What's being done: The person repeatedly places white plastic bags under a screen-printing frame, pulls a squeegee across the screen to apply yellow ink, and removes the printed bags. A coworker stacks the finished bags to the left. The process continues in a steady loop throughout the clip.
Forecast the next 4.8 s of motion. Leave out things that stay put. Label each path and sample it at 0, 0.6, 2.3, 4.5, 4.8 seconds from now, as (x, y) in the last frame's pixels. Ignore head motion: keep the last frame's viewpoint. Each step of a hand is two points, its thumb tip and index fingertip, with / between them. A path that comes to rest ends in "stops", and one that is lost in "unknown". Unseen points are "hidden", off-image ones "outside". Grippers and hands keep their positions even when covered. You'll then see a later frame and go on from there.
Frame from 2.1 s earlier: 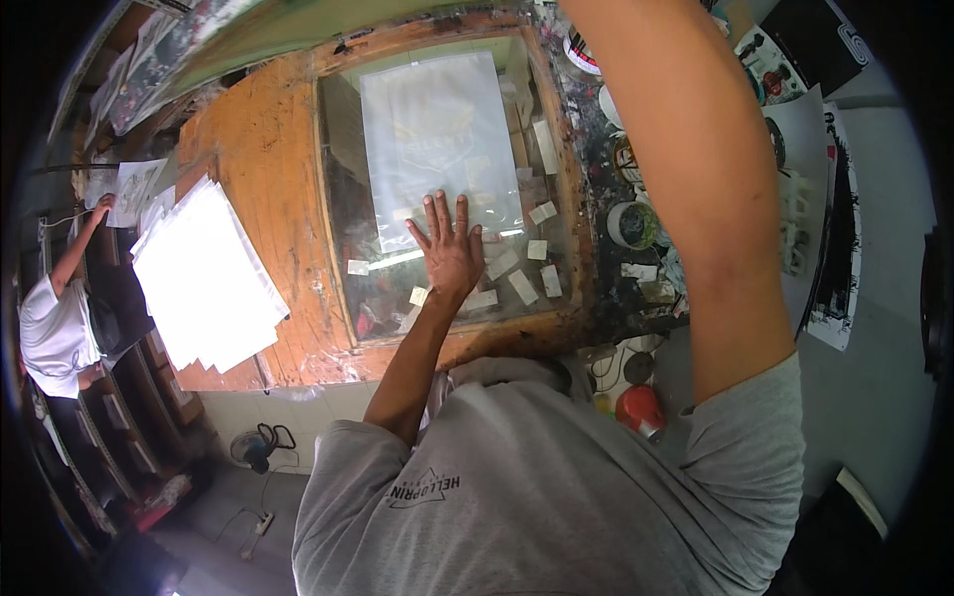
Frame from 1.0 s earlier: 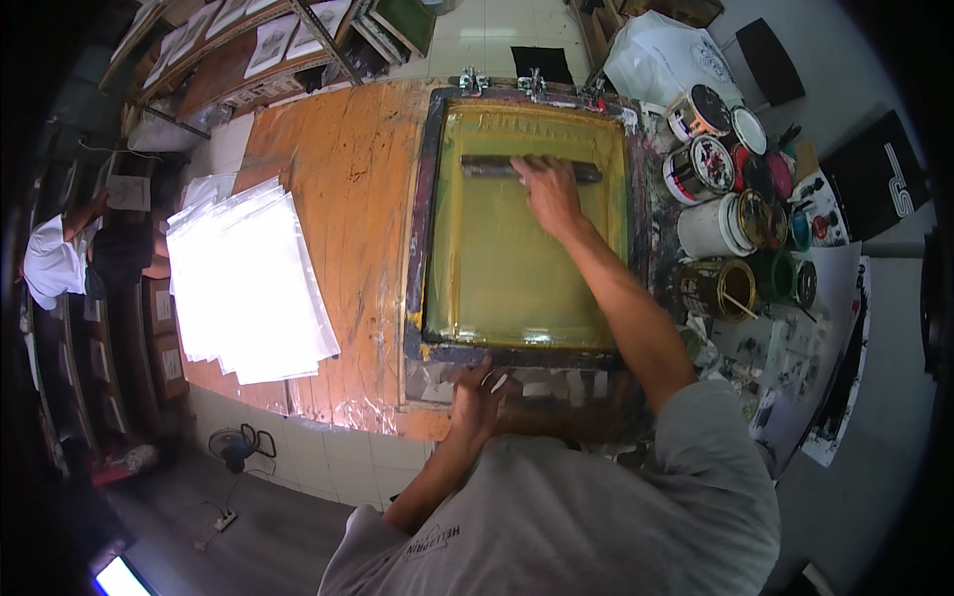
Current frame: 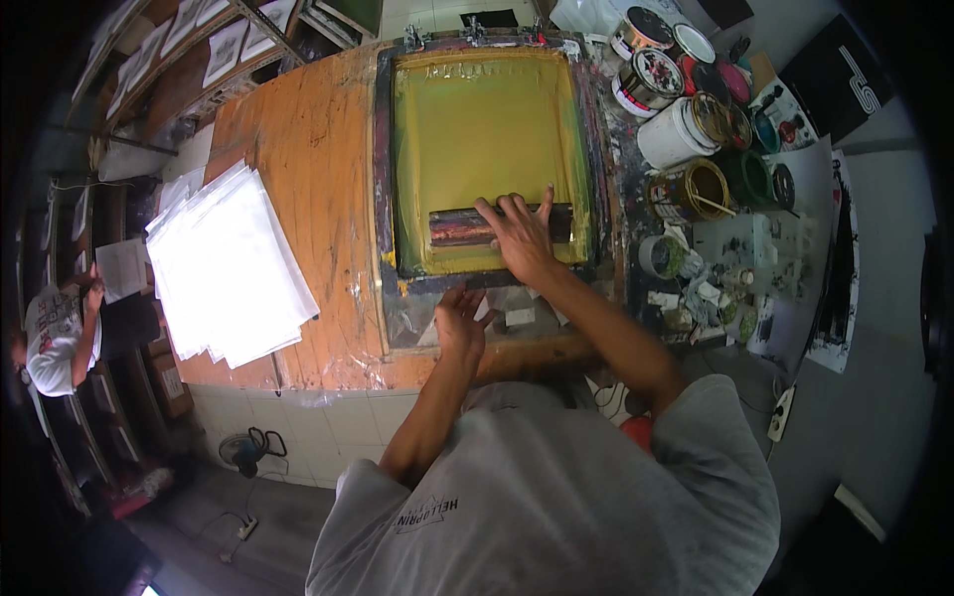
screen-printing frame with yellow-green mesh: (489, 161) (483, 161) hidden (366, 13) (495, 123)
ink-stained squeegee: (499, 225) (478, 70) hidden hidden (462, 103)
white plastic bag: (238, 265) (238, 265) (238, 265) (489, 169) (495, 215)
left hand: (453, 287)/(463, 281) (452, 300)/(457, 303) (312, 154)/(310, 152) (523, 244)/(509, 210) (483, 252)/(448, 206)
right hand: (498, 236)/(480, 200) (477, 85)/(461, 49) unknown

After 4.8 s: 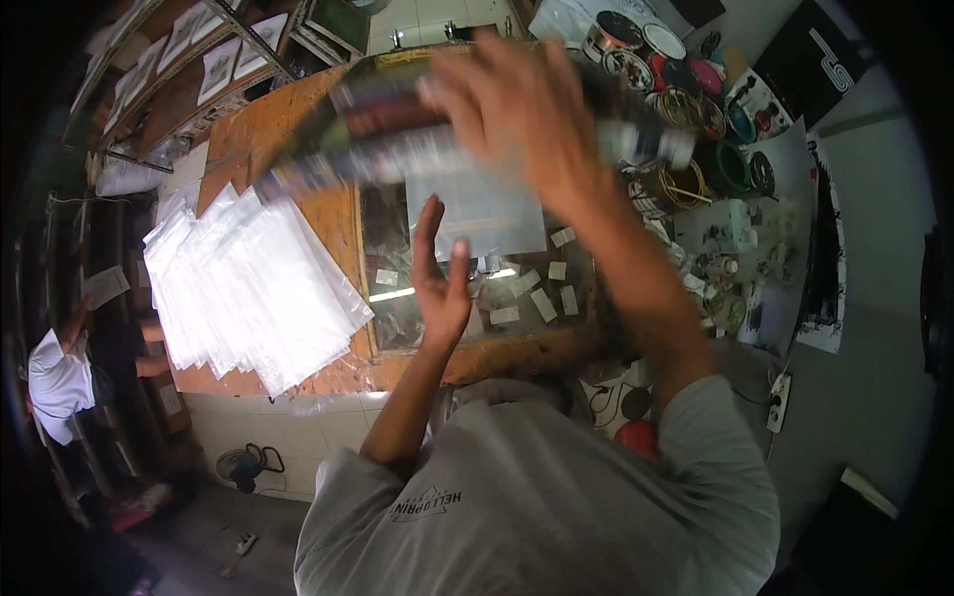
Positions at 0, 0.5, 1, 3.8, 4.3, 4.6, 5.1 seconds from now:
screen-printing frame with yellow-green mesh: (470, 116) (476, 162) (471, 163) (468, 19) (471, 46) (473, 66) (477, 106)
ink-stained squeegee: (440, 98) (487, 232) (474, 143) hidden hidden hidden (448, 88)
white plastic bag: (295, 295) (295, 295) (295, 295) (402, 203) (477, 164) (477, 175) (483, 211)
left hand: (466, 243)/(433, 201) (439, 277)/(445, 279) (442, 283)/(446, 289) (465, 222)/(451, 192) (515, 215)/(505, 183) (508, 252)/(498, 219) (478, 249)/(463, 213)
right hand: (428, 97)/(443, 69) (483, 251)/(467, 210) (473, 157)/(455, 121) outside unknown

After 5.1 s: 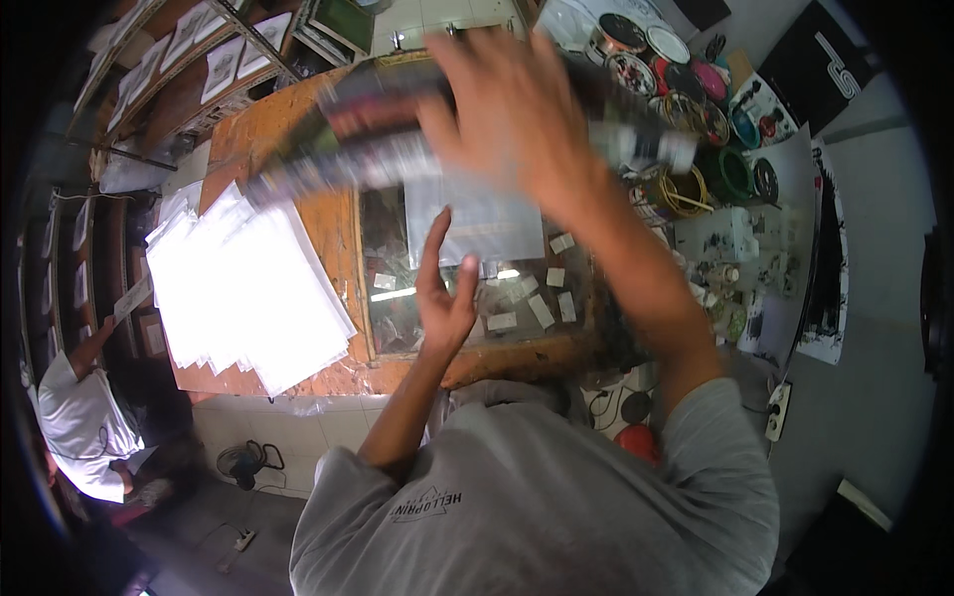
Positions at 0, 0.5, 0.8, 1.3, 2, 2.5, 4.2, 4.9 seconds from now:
screen-printing frame with yellow-green mesh: (462, 119) (468, 170) (465, 170) (466, 171) (467, 175) (466, 173) outside (441, 26)
ink-stained squeegee: (432, 101) (465, 102) (457, 99) (483, 267) (473, 164) (470, 75) hidden hidden
white plastic bag: (474, 221) hidden hidden hidden hidden hidden (263, 193) (209, 240)
white plastic bag: (280, 298) (280, 298) (280, 298) (280, 298) (280, 298) (280, 298) (280, 298) (427, 182)
left hand: (470, 260)/(455, 223) (443, 300)/(450, 302) (445, 302)/(450, 303) (446, 294)/(453, 288) (442, 304)/(447, 299) (441, 310)/(443, 311) (242, 211)/(238, 209) (487, 206)/(476, 177)
right hand: (427, 102)/(434, 41) (469, 114)/(453, 96) (460, 111)/(443, 95) (486, 282)/(468, 259) (468, 180)/(451, 143) (464, 82)/(454, 52) outside outside

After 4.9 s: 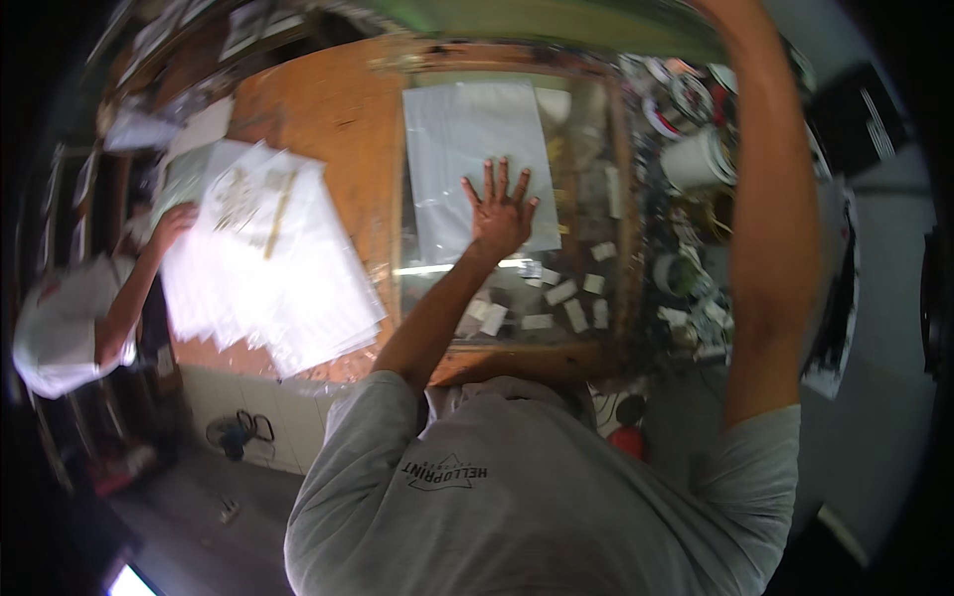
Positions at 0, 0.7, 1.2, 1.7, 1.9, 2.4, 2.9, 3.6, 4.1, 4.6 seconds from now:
screen-printing frame with yellow-green mesh: (574, 22) (571, 25) (569, 27) (526, 169) (526, 164) (523, 163) (526, 166) (540, 156) (551, 49) outside
ink-stained squeegee: hidden hidden hidden (532, 229) (530, 244) (527, 131) (533, 67) (540, 154) hidden hidden
white plastic bag: (479, 168) (525, 172) (534, 174) hidden hidden hidden hidden (543, 251) (528, 178) (347, 176)
left hand: (537, 203)/(530, 171) (545, 255)/(541, 220) (552, 252)/(549, 219) (482, 278)/(485, 273) (482, 277)/(483, 274) (479, 288)/(481, 288) (482, 294)/(475, 300) (461, 229)/(482, 205) (475, 119)/(469, 109) (270, 191)/(261, 189)

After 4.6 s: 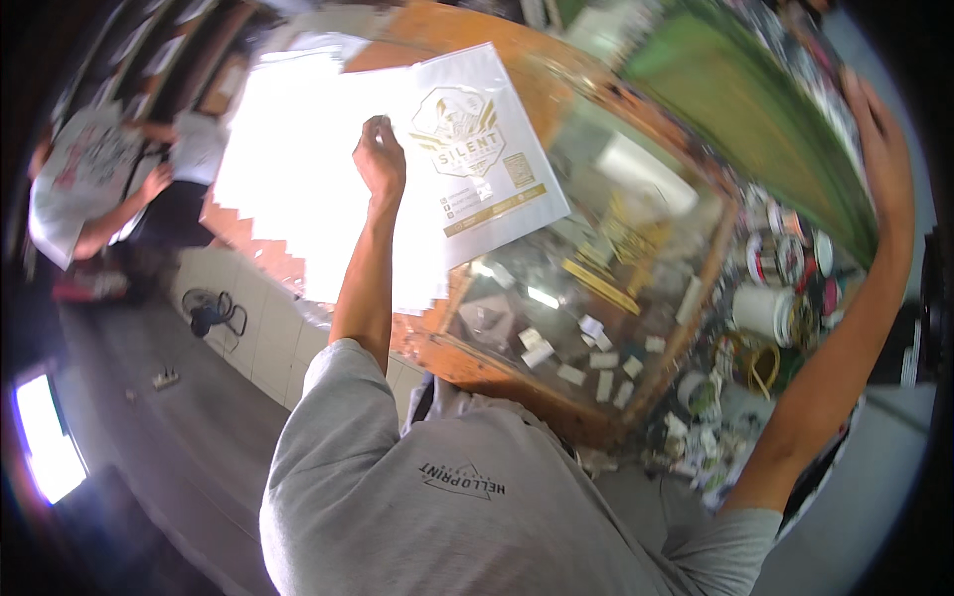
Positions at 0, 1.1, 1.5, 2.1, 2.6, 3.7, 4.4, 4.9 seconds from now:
screen-printing frame with yellow-green mesh: (753, 112) (642, 245) (640, 240) (637, 235) (628, 232) (639, 242) (642, 246) (647, 248)
ink-stained squeegee: hidden (599, 324) (599, 324) (599, 324) (599, 324) (599, 324) (599, 323) (607, 291)
white plastic bag: (474, 153) (378, 161) hidden hidden hidden hidden hidden hidden
translucent plastic jug: (759, 420) (759, 420) (763, 431) (725, 305) (697, 237) (772, 445) (763, 422) (763, 422)
left hand: (390, 123)/(381, 115) (569, 304)/(569, 298) (570, 312)/(567, 303) (570, 318)/(567, 309) (573, 326)/(555, 312) (562, 302)/(566, 299) (574, 304)/(577, 307) (559, 296)/(569, 300)
right hand: (847, 87)/(853, 86) (704, 392)/(740, 416) (767, 428)/(784, 455) (752, 267)/(780, 265) (685, 188)/(705, 165) (787, 435)/(798, 451) (582, 356)/(606, 326) (595, 289)/(605, 250)

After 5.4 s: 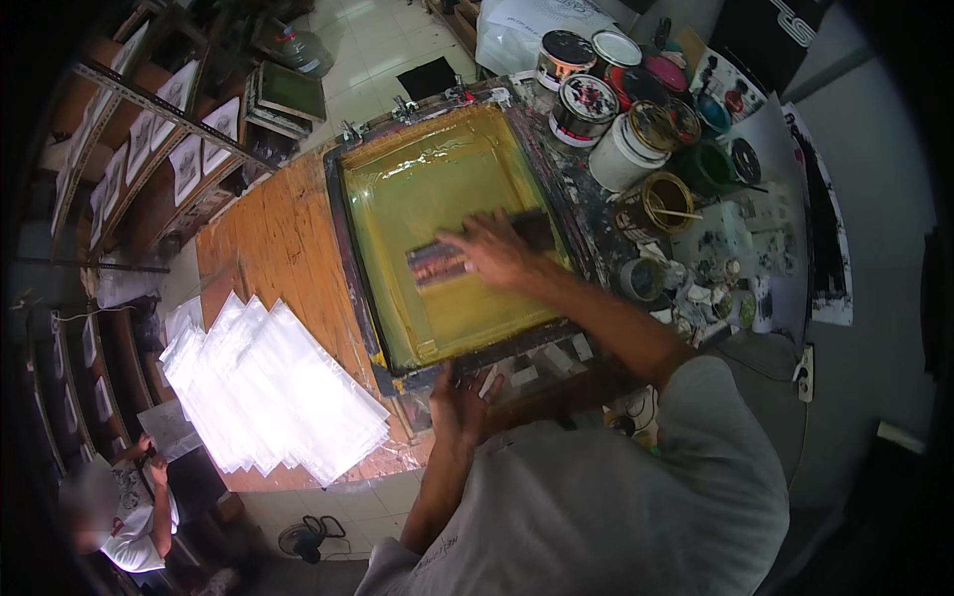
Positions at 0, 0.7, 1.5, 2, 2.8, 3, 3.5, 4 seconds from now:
ink-stained squeegee: (479, 249) (476, 263) (417, 144) (417, 137) (417, 143) (422, 161) (437, 133) (436, 130)
left hand: (446, 363)/(460, 354) (465, 367)/(473, 356) (467, 373)/(480, 363) (466, 377)/(479, 370) stops
right hand: (468, 258)/(438, 232) (474, 263)/(447, 240) (410, 150)/(393, 134) (423, 148)/(398, 134) (419, 151)/(397, 137) (421, 165)/(396, 151) (429, 144)/(410, 132) (429, 145)/(410, 133)

